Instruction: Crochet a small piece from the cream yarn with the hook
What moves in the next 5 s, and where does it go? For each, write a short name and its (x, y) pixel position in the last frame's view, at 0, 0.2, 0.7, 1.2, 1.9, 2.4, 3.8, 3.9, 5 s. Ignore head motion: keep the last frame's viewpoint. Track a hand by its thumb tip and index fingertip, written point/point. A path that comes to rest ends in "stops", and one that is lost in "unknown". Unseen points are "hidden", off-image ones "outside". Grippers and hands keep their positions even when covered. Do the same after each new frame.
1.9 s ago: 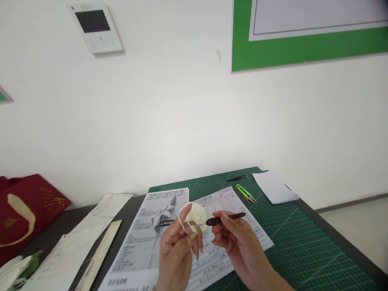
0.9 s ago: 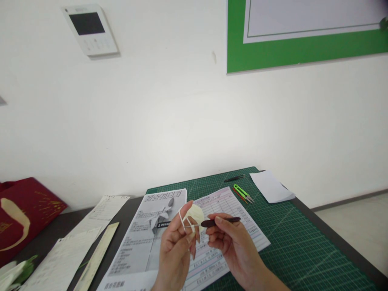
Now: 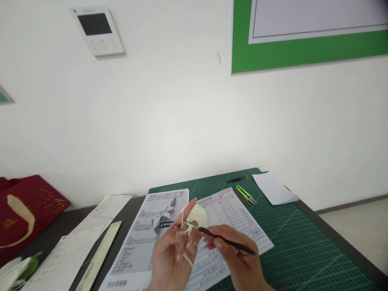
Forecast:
dark-handled crochet hook: (222, 239) (223, 236) (225, 230) (224, 227) (219, 226) (219, 225) (220, 222) (219, 222) (225, 225)
small cream yarn crochet piece: (189, 230) (189, 231) (184, 230) (185, 234) (189, 234) (189, 233) (190, 232) (191, 232) (195, 226)
left hand: (185, 232)/(193, 202) (184, 232)/(193, 203) (179, 234)/(192, 204) (178, 237)/(194, 205) (186, 238)/(186, 203) (187, 237)/(185, 203) (187, 236)/(188, 205) (188, 235)/(189, 204) (197, 225)/(188, 201)
right hand: (216, 242)/(211, 232) (218, 238)/(214, 229) (223, 233)/(219, 224) (224, 230)/(221, 224) (220, 225)/(214, 220) (219, 222)/(213, 220) (221, 217)/(215, 219) (221, 217)/(214, 220) (221, 227)/(216, 220)

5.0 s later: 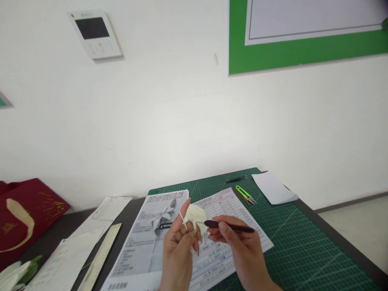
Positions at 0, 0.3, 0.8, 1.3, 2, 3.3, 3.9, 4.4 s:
dark-handled crochet hook: (224, 226) (209, 246) (221, 229) (219, 250) (221, 228) (229, 232) (230, 228) (225, 219)
small cream yarn crochet piece: (195, 227) (192, 227) (196, 227) (190, 230) (184, 228) (186, 236) (188, 239) (195, 232)
left hand: (196, 226)/(187, 202) (194, 229)/(192, 203) (197, 225)/(186, 200) (188, 233)/(195, 204) (180, 232)/(192, 202) (182, 238)/(195, 207) (183, 241)/(196, 209) (198, 232)/(195, 206)
right hand: (220, 227)/(215, 220) (215, 262)/(201, 245) (217, 236)/(210, 227) (216, 251)/(206, 240) (222, 231)/(219, 222) (231, 236)/(226, 234) (233, 229)/(228, 226) (227, 215)/(221, 216)

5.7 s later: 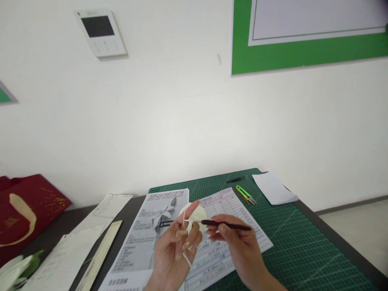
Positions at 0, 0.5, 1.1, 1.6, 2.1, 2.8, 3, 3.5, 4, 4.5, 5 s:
dark-handled crochet hook: (222, 225) (223, 222) (229, 225) (229, 226) (228, 219) (216, 220) (220, 224) (225, 220) (230, 230) (233, 231) (232, 231)
small cream yarn crochet piece: (189, 228) (185, 232) (187, 236) (185, 236) (191, 239) (204, 228) (207, 230) (209, 232) (211, 241) (213, 243) (212, 244)
left hand: (186, 233)/(197, 204) (180, 235)/(196, 206) (183, 241)/(199, 209) (181, 241)/(197, 210) (188, 243)/(199, 218) (208, 232)/(210, 208) (209, 234)/(210, 207) (209, 235)/(211, 209) (197, 241)/(205, 209) (208, 254)/(218, 218) (203, 246)/(206, 209)
right hand: (219, 227)/(215, 220) (225, 222)/(222, 218) (229, 228)/(225, 227) (229, 228)/(225, 228) (230, 216)/(225, 217) (216, 222)/(212, 218) (212, 228)/(206, 222) (213, 226)/(213, 220) (217, 239)/(222, 236) stops

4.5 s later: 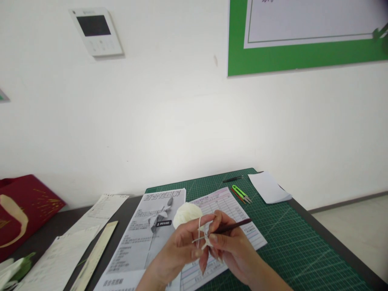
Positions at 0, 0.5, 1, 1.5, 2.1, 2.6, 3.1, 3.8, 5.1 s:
dark-handled crochet hook: (227, 229) (226, 229) (224, 234) (228, 245) (228, 246) (215, 227) (211, 223) (216, 250) (211, 233)
small cream yarn crochet piece: (207, 241) (207, 242) (198, 238) (198, 240) (198, 240) (192, 231) (188, 227) (186, 230) (183, 239)
left hand: (202, 252)/(213, 217) (198, 244)/(202, 208) (192, 236)/(197, 207) (193, 239)/(199, 207) (194, 237)/(200, 206) (187, 232)/(188, 199) (185, 229)/(179, 196) (183, 229)/(179, 194) (174, 238)/(177, 200)
right hand: (212, 238)/(218, 235) (212, 239)/(217, 235) (204, 240)/(207, 237) (197, 245)/(202, 233) (196, 248)/(201, 233) (214, 221)/(212, 220) (213, 224)/(210, 219) (209, 252)/(206, 242) (210, 237)/(206, 229)

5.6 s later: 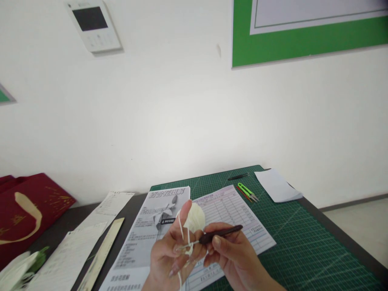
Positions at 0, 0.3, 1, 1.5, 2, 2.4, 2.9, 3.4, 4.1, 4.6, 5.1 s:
dark-handled crochet hook: (216, 234) (221, 230) (229, 234) (233, 235) (233, 235) (235, 239) (214, 264) (211, 267) (214, 260) (213, 257) (225, 259)
small cream yarn crochet piece: (189, 250) (189, 254) (190, 258) (189, 256) (190, 255) (189, 255) (191, 245) (194, 241) (197, 233) (197, 232) (195, 235)
left hand: (180, 248)/(188, 204) (179, 250)/(190, 205) (180, 254)/(190, 208) (179, 251)/(191, 207) (181, 250)/(191, 206) (181, 250)/(190, 206) (183, 241)/(191, 203) (185, 238)/(185, 200) (188, 231)/(178, 201) (191, 231)/(177, 198) (187, 232)/(181, 197)
right hand: (215, 242)/(209, 232) (221, 232)/(212, 232) (228, 236)/(221, 237) (231, 239)/(222, 239) (231, 239)/(223, 238) (232, 247)/(223, 243) (217, 286)/(218, 268) (211, 280)/(204, 274) (217, 260)/(205, 260) (210, 259)/(204, 259) (216, 259)/(207, 252)

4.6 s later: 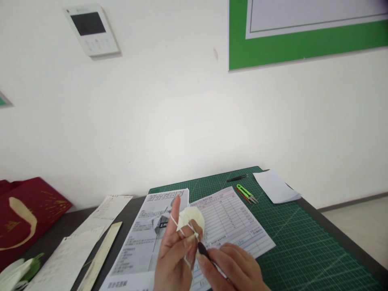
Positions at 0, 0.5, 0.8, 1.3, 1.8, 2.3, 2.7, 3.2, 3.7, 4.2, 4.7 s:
dark-handled crochet hook: (211, 261) (223, 263) (232, 249) (236, 240) (226, 226) (222, 225) (230, 235) (223, 250) (227, 236) (227, 233) (231, 234)
small cream yarn crochet piece: (196, 235) (193, 238) (192, 239) (191, 239) (194, 239) (202, 230) (202, 228) (191, 233) (186, 234) (185, 238) (186, 241)
left hand: (189, 234)/(175, 201) (185, 235)/(180, 200) (183, 237)/(178, 200) (181, 238)/(180, 201) (185, 237)/(181, 203) (202, 233)/(191, 210) (200, 229)/(187, 207) (187, 235)/(195, 202) (182, 233)/(194, 203) (180, 236)/(195, 205) (180, 238)/(196, 208)
right hand: (208, 263)/(202, 263) (214, 263)/(205, 256) (219, 252)/(216, 244) (227, 247)/(222, 240) (225, 220)/(218, 225) (221, 221)/(215, 219) (220, 235)/(215, 225) (216, 253)/(208, 247) (224, 238)/(220, 229) (226, 237)/(222, 231) (230, 238)/(224, 239)

